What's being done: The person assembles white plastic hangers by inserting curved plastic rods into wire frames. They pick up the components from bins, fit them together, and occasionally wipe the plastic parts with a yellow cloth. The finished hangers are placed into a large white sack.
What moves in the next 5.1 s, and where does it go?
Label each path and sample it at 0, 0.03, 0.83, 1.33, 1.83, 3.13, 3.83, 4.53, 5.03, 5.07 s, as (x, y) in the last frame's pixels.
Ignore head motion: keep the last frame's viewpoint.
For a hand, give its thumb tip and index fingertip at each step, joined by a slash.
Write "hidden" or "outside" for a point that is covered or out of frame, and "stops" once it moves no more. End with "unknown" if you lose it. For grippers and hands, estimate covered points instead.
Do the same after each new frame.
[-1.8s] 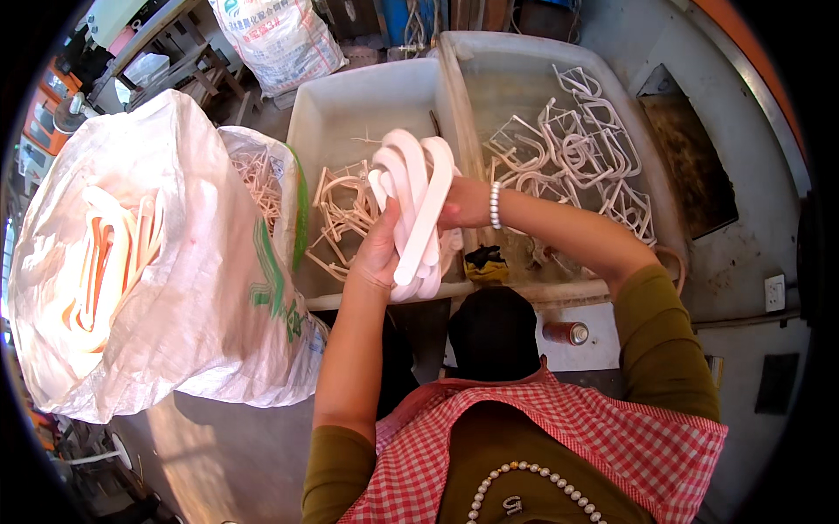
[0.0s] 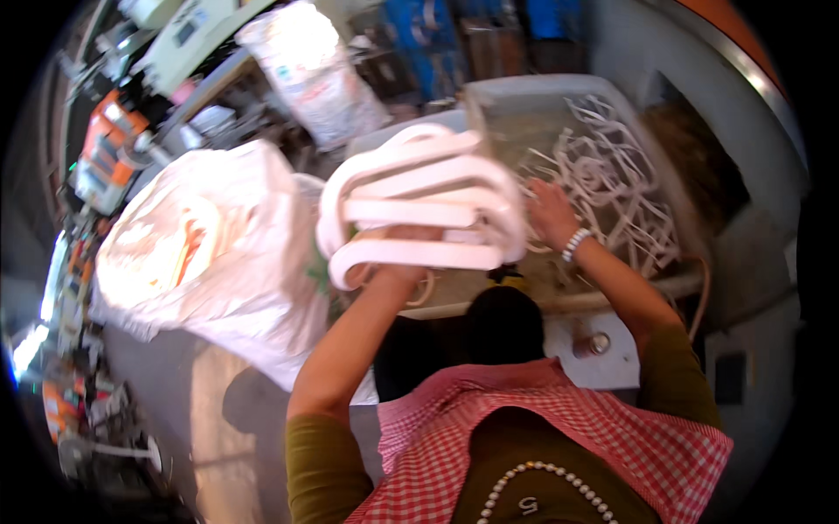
bundle of curved pale plastic handles: (422, 207) (424, 181) (147, 176) (232, 195) (248, 210) hidden hidden hidden hidden hidden
large white sack with green logo: (216, 255) (216, 255) (216, 255) (232, 272) (238, 278) (231, 275) (226, 279) stops
curved pale plastic handle: hidden hidden hidden hidden hidden hidden (422, 267) (406, 234) (447, 207) (447, 205)
left hand: (440, 205)/(448, 185) (435, 199)/(444, 176) (205, 162)/(203, 152) (287, 244)/(293, 227) (280, 264)/(288, 246) (150, 291)/(128, 273) (441, 277)/(437, 268) (389, 239)/(376, 238) (362, 230)/(368, 232) (363, 230)/(370, 233)
right hand: (540, 223)/(530, 201) (536, 222)/(525, 201) (276, 236)/(261, 224) (285, 237)/(287, 228) (322, 225)/(313, 217) (318, 167)/(305, 153) (405, 312)/(406, 305) (397, 226)/(401, 231) (441, 178)/(441, 188) (438, 178)/(438, 188)

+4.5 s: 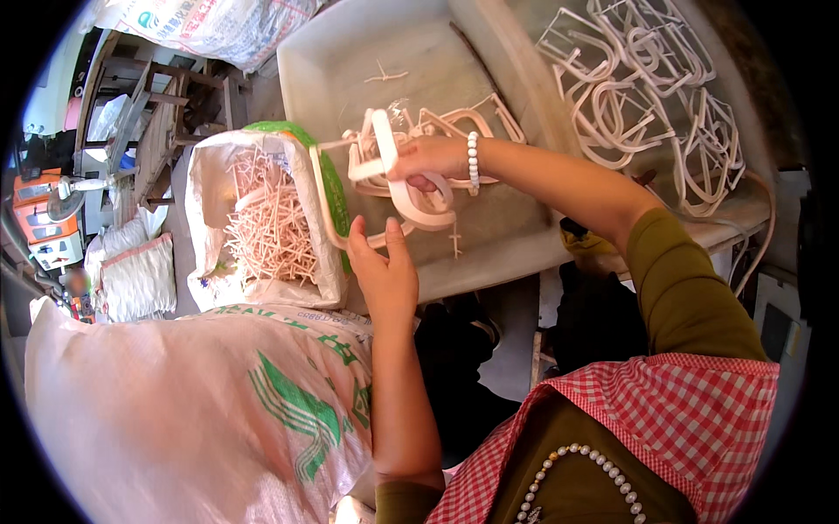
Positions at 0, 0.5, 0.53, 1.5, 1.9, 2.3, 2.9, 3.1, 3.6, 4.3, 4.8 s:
bundle of curved pale plastic handles: (338, 216) (356, 228) (359, 228) (430, 286) (488, 281) (343, 285) (341, 273) (345, 260) (390, 215) (383, 237) (367, 258)
curved pale plastic handle: (413, 190) (485, 141) (487, 140) hidden hidden hidden hidden hidden hidden hidden hidden
curved pale plastic handle: hidden hidden hidden hidden hidden hidden (409, 211) (414, 180) (412, 191) hidden hidden
curved pale plastic handle: hidden hidden hidden hidden hidden hidden hidden hidden hidden (457, 173) (548, 143)
left hand: (393, 222)/(367, 216) (339, 218)/(352, 218) (341, 217)/(354, 217) (417, 240)/(435, 238) (512, 346)/(519, 327) (306, 258)/(313, 248) (322, 245)/(328, 239) (335, 228)/(335, 227) (414, 203)/(413, 192) (358, 208)/(365, 192) (352, 215)/(351, 213)
right hand: (393, 182)/(402, 186) (460, 86)/(465, 105) (456, 89)/(461, 108) (486, 196)/(465, 181) (449, 176)/(422, 164) (421, 251)/(415, 245) (382, 186)/(386, 189) (413, 118)/(402, 129) (389, 86)/(382, 97) (408, 233)/(413, 246) (526, 86)/(523, 109)

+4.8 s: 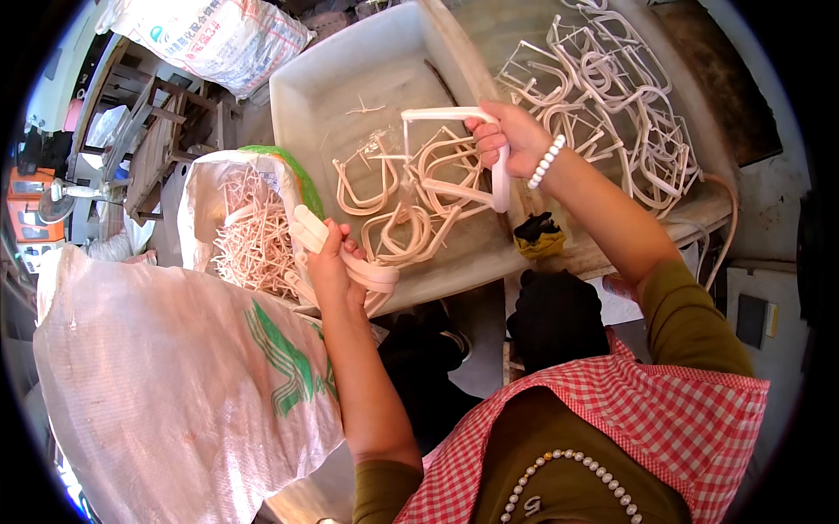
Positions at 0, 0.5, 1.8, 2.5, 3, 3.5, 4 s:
bundle of curved pale plastic handles: (343, 259) (359, 237) (297, 266) (367, 224) (387, 222) (380, 232) (381, 237)
curved pale plastic handle: (496, 157) (465, 232) hidden hidden hidden hidden hidden
curved pale plastic handle: hidden hidden (449, 170) (420, 189) (397, 198) hidden hidden
curved pale plastic handle: hidden hidden hidden hidden hidden (448, 196) (384, 191)
thin branched plastic sprue: hidden hidden (388, 99) (403, 136) (414, 98) hidden hidden
left hand: (331, 221)/(330, 221) (333, 215)/(351, 201) (372, 227)/(358, 227) (385, 206)/(381, 197) (400, 207)/(387, 191) (378, 208)/(371, 196) (374, 210)/(373, 201)
right hand: (477, 111)/(473, 129) (474, 144)/(475, 156) (417, 107)/(426, 104) (412, 110)/(393, 127) (368, 141)/(355, 144) (282, 90)/(293, 65) (400, 209)/(402, 222)

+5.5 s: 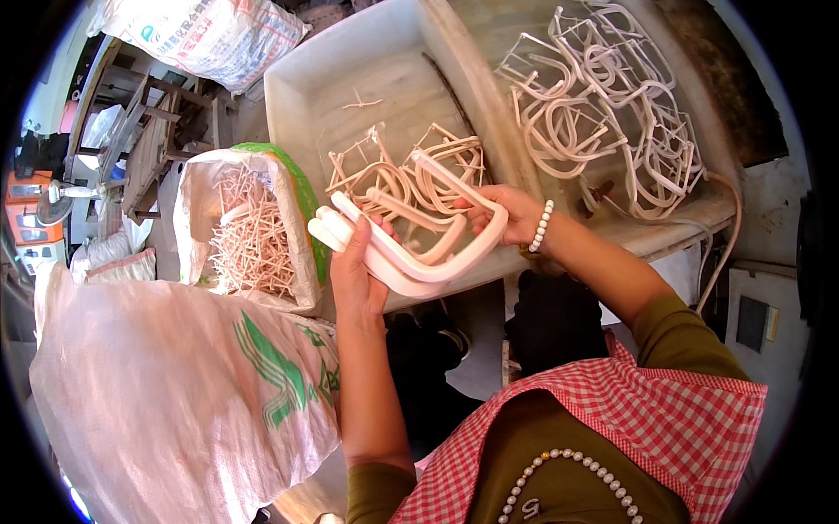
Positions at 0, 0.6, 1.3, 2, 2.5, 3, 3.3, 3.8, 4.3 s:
bundle of curved pale plastic handles: (391, 249) (372, 258) (345, 263) (364, 258) (366, 245) (391, 241) (388, 246) (398, 238) (387, 212)
curved pale plastic handle: hidden hidden (385, 227) (412, 181) (438, 231) (405, 230) (409, 239) hidden hidden
thin branched plastic sprue: hidden hidden hidden hidden (379, 142) (399, 177) (442, 101) (221, 114) hidden
left hand: (363, 219)/(363, 210) (353, 233)/(353, 229) (319, 243)/(323, 242) (342, 229)/(342, 229) (341, 224)/(350, 202) (403, 233)/(387, 208) (410, 240)/(393, 216) (426, 245)/(405, 217) (453, 261)/(454, 241)
right hand: (468, 193)/(459, 200) (395, 199)/(396, 196) (397, 224)/(403, 219) (439, 139)/(442, 155) (453, 156)/(443, 168) (406, 168)/(397, 144) (415, 130)/(415, 136) (234, 146)/(236, 108) (427, 94)/(408, 146)

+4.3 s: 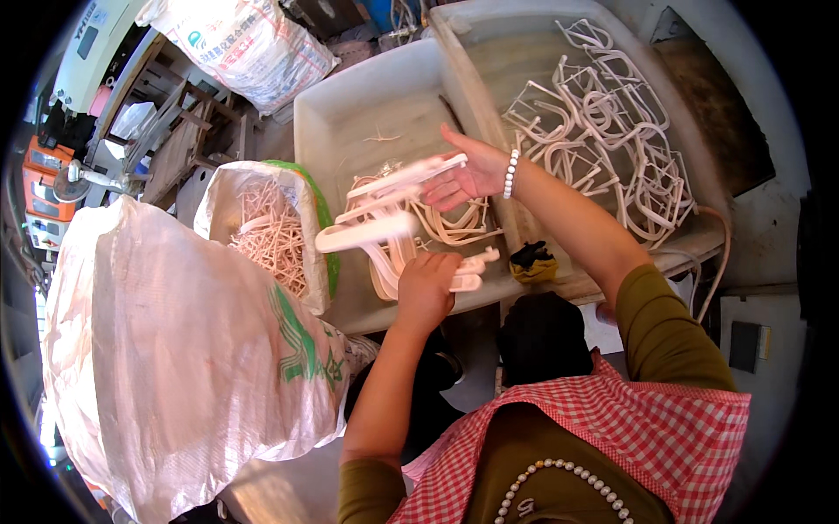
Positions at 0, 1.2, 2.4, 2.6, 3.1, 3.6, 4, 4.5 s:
bundle of curved pale plastic handles: (400, 229) (428, 316) (437, 316) (418, 304) (421, 308) (404, 241) (415, 226) (414, 213)
left hand: (453, 276)/(456, 258) (472, 283)/(468, 256) (474, 302)/(479, 273) (478, 290)/(480, 262) (463, 278)/(462, 258) (413, 222)/(395, 210) (427, 221)/(409, 209) (449, 220)/(435, 204)
right hand: (441, 131)/(422, 175) (496, 267)/(440, 273) (482, 313)/(440, 333) (453, 319)/(422, 345) (479, 245)/(429, 280) (453, 305)/(409, 242) (439, 219)/(415, 207) (438, 214)/(414, 192)

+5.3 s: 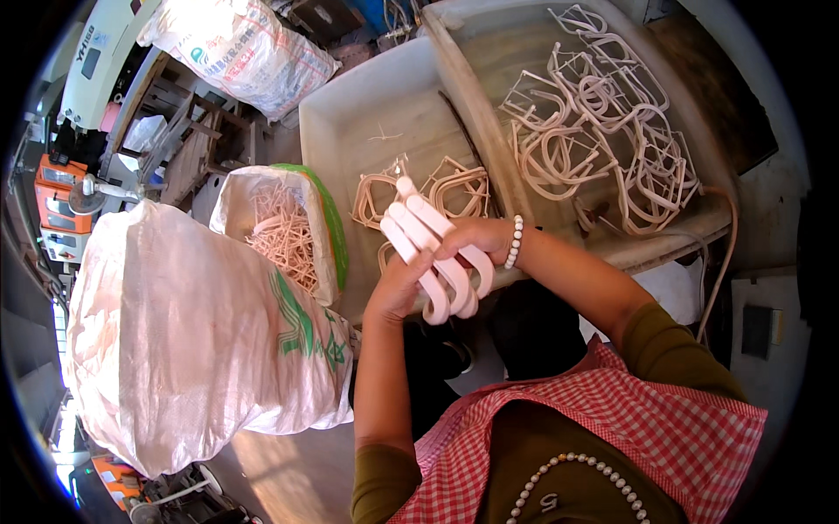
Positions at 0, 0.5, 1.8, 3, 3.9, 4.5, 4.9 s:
bundle of curved pale plastic handles: (435, 253) (416, 238) (416, 240) (419, 230) (429, 222) (424, 224) (424, 227)
left hand: (425, 247)/(433, 232) (415, 228)/(417, 219) (407, 233)/(404, 216) (408, 220)/(422, 228) (406, 224)/(407, 224) (420, 219)/(425, 214) (424, 220)/(422, 215)
right hand: (441, 249)/(415, 245) (433, 246)/(435, 238) (432, 254)/(420, 230) (430, 235)/(423, 236) (457, 207)/(458, 202) (438, 230)/(427, 217) (434, 240)/(424, 217)

